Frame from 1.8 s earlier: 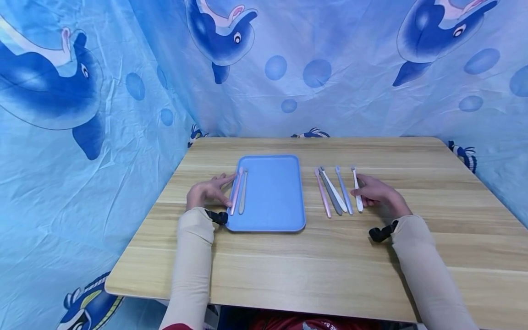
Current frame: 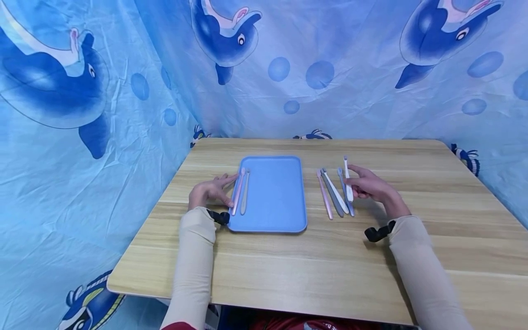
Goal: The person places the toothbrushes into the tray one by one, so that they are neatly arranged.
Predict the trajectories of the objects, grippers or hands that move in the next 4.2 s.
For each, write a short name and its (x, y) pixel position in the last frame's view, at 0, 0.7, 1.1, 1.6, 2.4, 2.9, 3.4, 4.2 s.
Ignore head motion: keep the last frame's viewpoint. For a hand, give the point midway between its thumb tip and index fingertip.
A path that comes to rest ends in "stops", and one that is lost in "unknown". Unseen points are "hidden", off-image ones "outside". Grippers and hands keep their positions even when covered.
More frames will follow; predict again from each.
white toothbrush: (348, 180) (327, 180) (314, 181) (298, 185) (278, 188) (266, 190) (256, 190) (250, 191)
right hand: (342, 172) (320, 172) (308, 174) (290, 177) (270, 182) (258, 183) (248, 183) (242, 186)

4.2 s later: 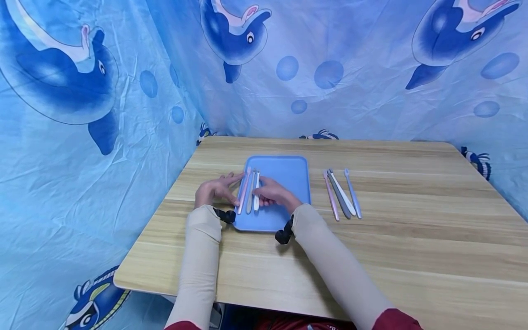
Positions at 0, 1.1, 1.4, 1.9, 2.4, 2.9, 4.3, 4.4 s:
right hand: (249, 185) (250, 184) (250, 184) (253, 183) (258, 179) (274, 174) (322, 166) (325, 166)

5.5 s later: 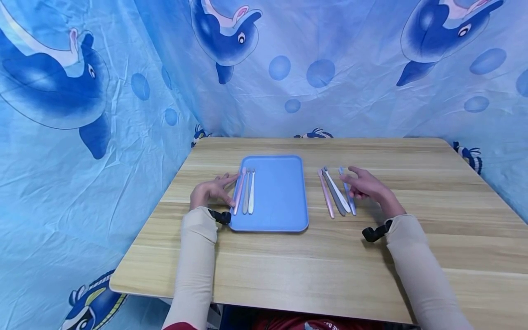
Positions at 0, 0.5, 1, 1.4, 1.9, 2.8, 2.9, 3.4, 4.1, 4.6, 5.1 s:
light blue toothbrush: (347, 192) (347, 192) (348, 192) (350, 191) (353, 189) (351, 184) (351, 183) (342, 177) (317, 177) (302, 180) (283, 185)
right hand: (343, 172) (347, 179) (346, 183) (346, 184) (347, 184) (345, 178) (345, 177) (336, 171) (311, 171) (295, 172) (277, 177)

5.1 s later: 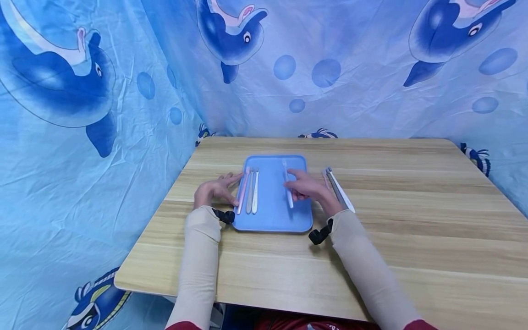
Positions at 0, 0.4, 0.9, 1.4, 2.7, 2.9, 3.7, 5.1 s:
light blue toothbrush: (288, 185) (281, 186) (272, 187) (265, 189) stops
right hand: (281, 177) (274, 178) (266, 180) (259, 183) (256, 183) (256, 183) (259, 182) (291, 172)

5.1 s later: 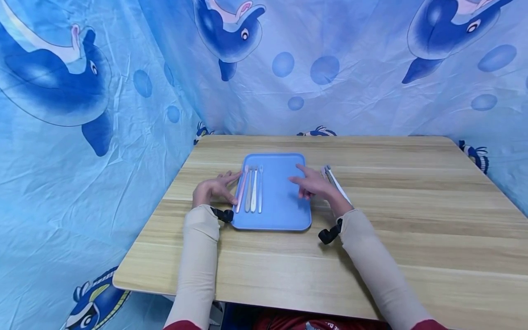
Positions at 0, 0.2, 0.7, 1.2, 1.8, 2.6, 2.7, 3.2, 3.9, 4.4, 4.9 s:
white toothbrush with dark bristles: (340, 189) (340, 189) (340, 189) (340, 189) (340, 189) (342, 189) (342, 189) (344, 186) (350, 187) (349, 185) (347, 180)
right hand: (289, 171) (297, 169) (315, 167) (328, 167) (339, 171) (342, 179) (342, 179) (345, 179) (343, 179) (340, 181) (341, 171)

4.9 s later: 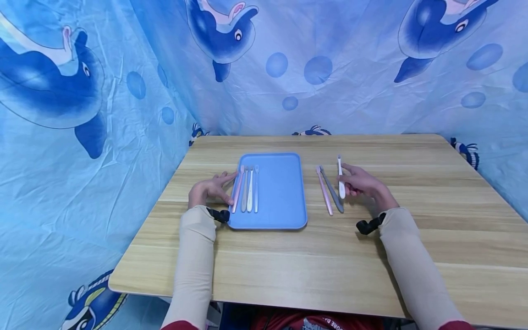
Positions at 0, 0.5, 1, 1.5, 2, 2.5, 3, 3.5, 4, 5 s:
white toothbrush with dark bristles: (341, 178) (337, 166) (344, 180) (346, 184) (346, 184) (346, 183) (340, 178) (322, 178) (302, 182) (276, 188)
right hand: (335, 170) (332, 160) (338, 172) (341, 178) (338, 180) (340, 178) (334, 172) (314, 174) (293, 174) (268, 182)

